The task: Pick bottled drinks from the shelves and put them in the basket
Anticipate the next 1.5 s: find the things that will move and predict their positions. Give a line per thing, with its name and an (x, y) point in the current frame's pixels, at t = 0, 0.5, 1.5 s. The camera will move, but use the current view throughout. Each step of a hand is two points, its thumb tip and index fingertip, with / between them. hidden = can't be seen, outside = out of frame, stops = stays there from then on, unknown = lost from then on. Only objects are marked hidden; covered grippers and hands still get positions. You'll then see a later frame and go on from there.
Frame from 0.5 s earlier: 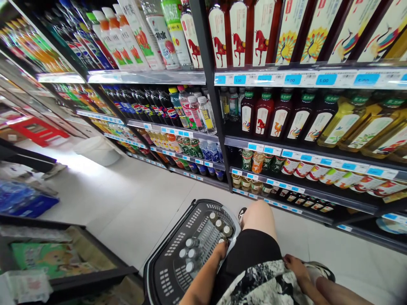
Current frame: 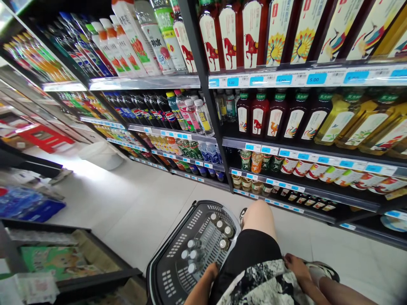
right hand: (283, 258)/(285, 265) (283, 207)/(282, 207) (260, 165)/(266, 161)

